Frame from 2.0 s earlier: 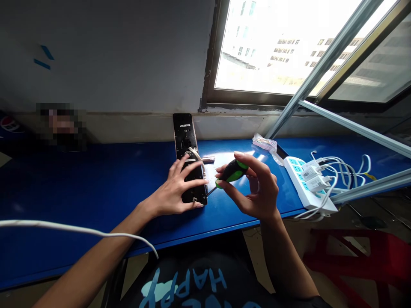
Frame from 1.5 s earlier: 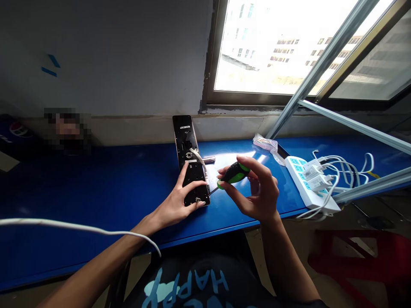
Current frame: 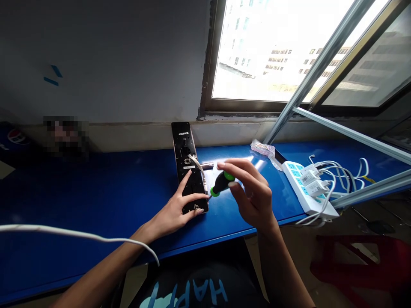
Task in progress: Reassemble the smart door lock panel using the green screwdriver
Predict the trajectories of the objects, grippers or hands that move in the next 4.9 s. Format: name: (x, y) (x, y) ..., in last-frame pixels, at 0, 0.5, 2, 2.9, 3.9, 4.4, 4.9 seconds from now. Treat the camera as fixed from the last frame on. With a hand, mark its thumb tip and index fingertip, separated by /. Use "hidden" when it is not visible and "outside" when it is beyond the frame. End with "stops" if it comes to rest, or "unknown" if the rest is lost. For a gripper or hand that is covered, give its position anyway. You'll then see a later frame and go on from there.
green and black screwdriver: (221, 183) (222, 184) (220, 182) (219, 182) (249, 175) (230, 177) (229, 177)
left hand: (203, 210)/(207, 198) (200, 210)/(206, 190) (201, 209)/(207, 192) (204, 215)/(207, 191) (201, 194)/(209, 187) (190, 203)/(193, 201) (188, 205)/(190, 203)
right hand: (228, 185)/(221, 166) (228, 186)/(223, 170) (228, 184)/(220, 165) (212, 193)/(212, 167) (234, 182)/(267, 157) (220, 183)/(248, 158) (218, 182)/(247, 157)

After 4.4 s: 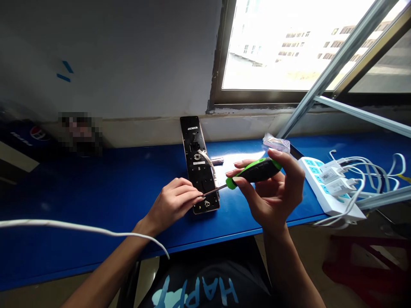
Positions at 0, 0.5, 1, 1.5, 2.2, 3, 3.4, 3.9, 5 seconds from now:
green and black screwdriver: (249, 174) (247, 174) (223, 184) (200, 195) (198, 195) (203, 193) (201, 199) (198, 191) (205, 191)
left hand: (201, 199)/(204, 197) (200, 201)/(201, 199) (199, 207)/(198, 204) (195, 210)/(196, 204) (196, 211)/(197, 196) stops
right hand: (236, 181)/(272, 153) (234, 179)/(270, 152) (212, 195)/(235, 168) (193, 203)/(193, 183) (207, 196)/(199, 181) (207, 197)/(208, 178) (202, 206)/(202, 183) (213, 190)/(198, 171) (199, 199)/(201, 175)

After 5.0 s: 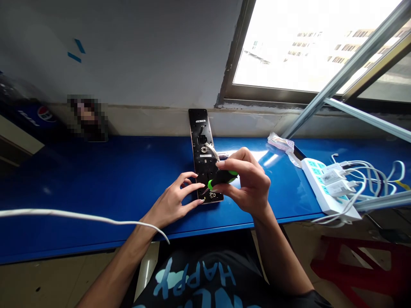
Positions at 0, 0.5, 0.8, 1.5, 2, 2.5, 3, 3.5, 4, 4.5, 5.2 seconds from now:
green and black screwdriver: (220, 179) (220, 181) (275, 160) (275, 164) (280, 160) (250, 157) (240, 153) (233, 148) (212, 146) (205, 149) (212, 145)
left hand: (202, 201)/(204, 188) (203, 202)/(205, 186) (218, 179)/(229, 169) (234, 176)/(235, 175) (225, 173)/(225, 174) (211, 184)/(202, 181) (208, 186)/(199, 183) (207, 184)/(198, 180) (201, 186)/(200, 174) (200, 184)/(201, 172) (200, 182)/(200, 172)
right hand: (211, 187)/(219, 163) (211, 189)/(217, 166) (259, 166)/(297, 144) (263, 168)/(286, 151) (262, 165)/(311, 146) (234, 167)/(273, 140) (228, 159)/(259, 130) (223, 157)/(251, 121) (205, 158)/(209, 125) (199, 159)/(197, 129) (211, 152)/(210, 126)

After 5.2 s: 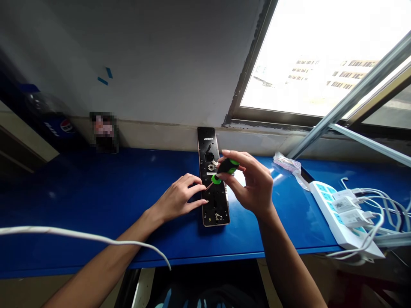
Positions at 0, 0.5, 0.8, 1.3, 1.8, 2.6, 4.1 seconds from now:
green and black screwdriver: (223, 169) (220, 170) (223, 172) (220, 170) (220, 173) (223, 175) (262, 167)
left hand: (206, 201)/(206, 190) (206, 202)/(206, 188) (206, 201)/(207, 188) (207, 201)/(208, 189) (207, 201)/(208, 189) (207, 202)/(208, 189) (217, 197)/(223, 184)
right hand: (221, 175)/(224, 152) (226, 168)/(217, 152) (220, 172)/(217, 156) (233, 167)/(220, 149) (222, 174)/(219, 157) (218, 176)/(223, 159) (250, 174)/(270, 148)

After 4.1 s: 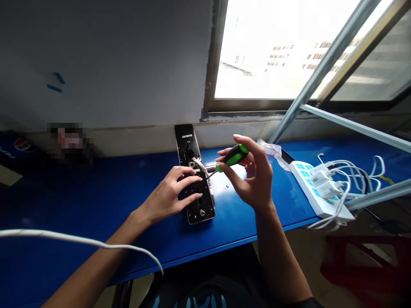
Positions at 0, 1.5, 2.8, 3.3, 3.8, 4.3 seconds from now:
green and black screwdriver: (231, 158) (259, 168) (256, 170) (255, 167) (221, 150) (216, 140)
right hand: (222, 167)/(233, 138) (251, 175)/(263, 154) (246, 177)/(261, 154) (243, 177)/(265, 149) (211, 160)/(224, 126) (211, 154)/(219, 120)

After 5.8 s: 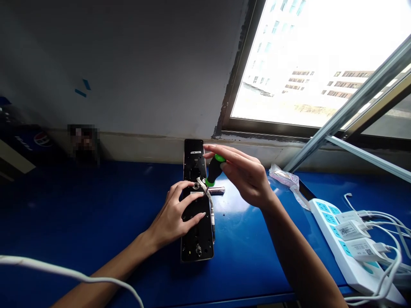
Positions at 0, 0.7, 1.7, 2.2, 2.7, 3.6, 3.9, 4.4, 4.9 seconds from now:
green and black screwdriver: (214, 170) (214, 171) (214, 177) (209, 175) (213, 176) (212, 180) (212, 179) (214, 178) (231, 188)
left hand: (201, 212)/(203, 196) (201, 212)/(204, 195) (202, 213)/(204, 196) (201, 213)/(204, 196) (201, 213)/(205, 197) (202, 215)/(205, 196) (201, 215)/(204, 195) (201, 215)/(204, 195) (211, 222)/(214, 206)
right hand: (222, 170)/(210, 149) (219, 170)/(209, 149) (213, 181)/(211, 159) (216, 176)/(204, 155) (212, 181)/(207, 161) (215, 189)/(205, 167) (211, 189)/(204, 170) (210, 189)/(206, 167) (223, 192)/(222, 179)

